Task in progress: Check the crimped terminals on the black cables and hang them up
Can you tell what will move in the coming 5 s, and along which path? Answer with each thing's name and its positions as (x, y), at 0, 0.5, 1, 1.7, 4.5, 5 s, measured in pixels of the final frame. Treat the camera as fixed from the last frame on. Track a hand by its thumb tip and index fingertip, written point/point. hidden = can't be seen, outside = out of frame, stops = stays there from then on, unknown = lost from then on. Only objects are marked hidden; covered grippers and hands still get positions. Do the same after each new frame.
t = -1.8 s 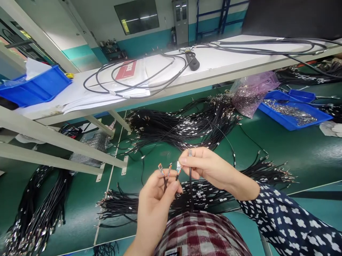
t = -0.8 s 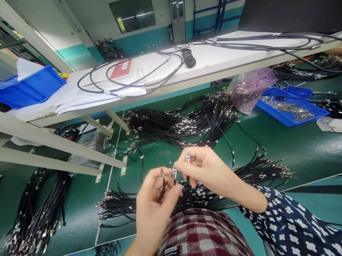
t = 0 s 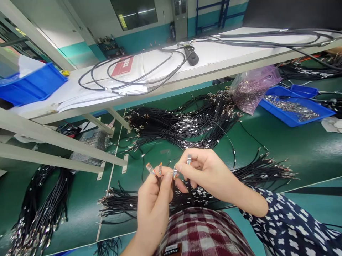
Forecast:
pair of black cables with crimped terminals: (174, 180) (177, 181) (166, 180) (166, 182) hidden hidden
pair of black cables with crimped terminals: hidden hidden hidden hidden (196, 131) (188, 150)
left hand: (172, 171)/(177, 182) (174, 172)/(177, 184) (180, 177)/(180, 179) (180, 176)/(180, 179) unknown
right hand: (178, 167)/(182, 174) (179, 168)/(182, 176) (179, 169)/(183, 175) (180, 172)/(181, 176) (196, 127)/(198, 132) unknown

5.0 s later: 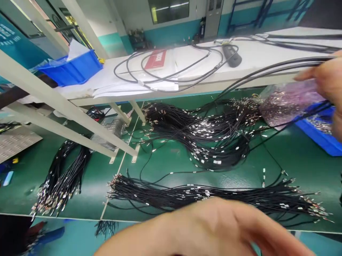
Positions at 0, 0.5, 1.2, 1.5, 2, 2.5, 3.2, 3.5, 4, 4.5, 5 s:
pair of black cables with crimped terminals: (202, 156) (189, 177) (178, 178) (188, 193) (196, 191) (200, 193) (192, 196) (194, 194) (194, 186) (197, 189) (196, 188)

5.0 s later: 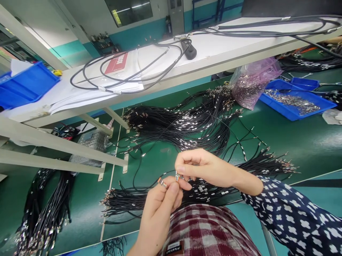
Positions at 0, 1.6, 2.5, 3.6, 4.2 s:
pair of black cables with crimped terminals: (177, 178) (190, 166) (185, 175) (174, 175) (174, 171)
left hand: (176, 182)/(188, 191) (162, 161)/(170, 156) (171, 163)/(176, 165) (180, 175)/(187, 179) (178, 170)/(180, 189)
right hand: (176, 172)/(185, 180) (189, 175)/(188, 192) (180, 151)/(184, 153) (178, 156)/(189, 168) (178, 165)/(186, 179)

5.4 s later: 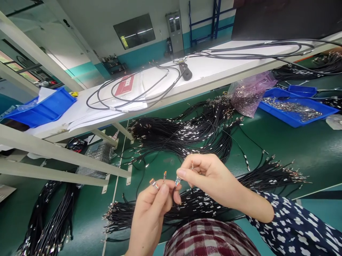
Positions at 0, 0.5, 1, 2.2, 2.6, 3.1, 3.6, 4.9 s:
pair of black cables with crimped terminals: (175, 188) (175, 189) (171, 187) (171, 183) (182, 185) (178, 187) stops
left hand: (168, 182)/(178, 186) (168, 184)/(179, 188) (172, 187)/(173, 189) (183, 182)/(183, 193) (186, 189)/(182, 197) (178, 188)/(177, 195) (174, 188)/(175, 191) (176, 183)/(176, 196)
right hand: (176, 173)/(184, 183) (177, 172)/(184, 182) (176, 174)/(185, 186) (176, 176)/(174, 182) (177, 170)/(188, 181) (179, 174)/(193, 186) (182, 176)/(190, 190) (180, 181)/(188, 193)

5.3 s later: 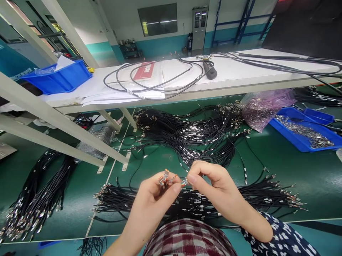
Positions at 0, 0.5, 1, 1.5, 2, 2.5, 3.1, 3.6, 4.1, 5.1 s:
pair of black cables with crimped terminals: (181, 183) (181, 182) (182, 181) (183, 185) (181, 185) (173, 182) (177, 186) (190, 197) hidden hidden
left hand: (182, 183)/(181, 189) (183, 186)/(189, 191) (185, 183)/(188, 191) (184, 188)/(180, 195) (186, 187)/(179, 196) (186, 182)/(180, 189) (195, 186)/(188, 171) unknown
right hand: (187, 175)/(191, 190) (186, 174)/(193, 187) (182, 165)/(192, 181) (186, 170)/(191, 187) (183, 178)/(185, 185) (181, 180)/(180, 182) (178, 184)/(177, 183) (329, 159)/(327, 169) unknown

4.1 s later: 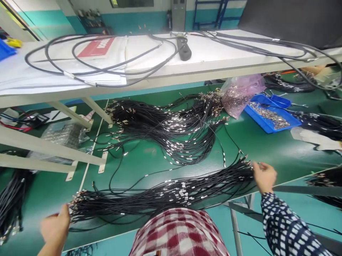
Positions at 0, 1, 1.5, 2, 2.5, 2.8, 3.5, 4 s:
pair of black cables with crimped terminals: hidden (176, 161) (181, 158) (201, 158) (163, 193) (163, 175) (176, 179) (169, 177)

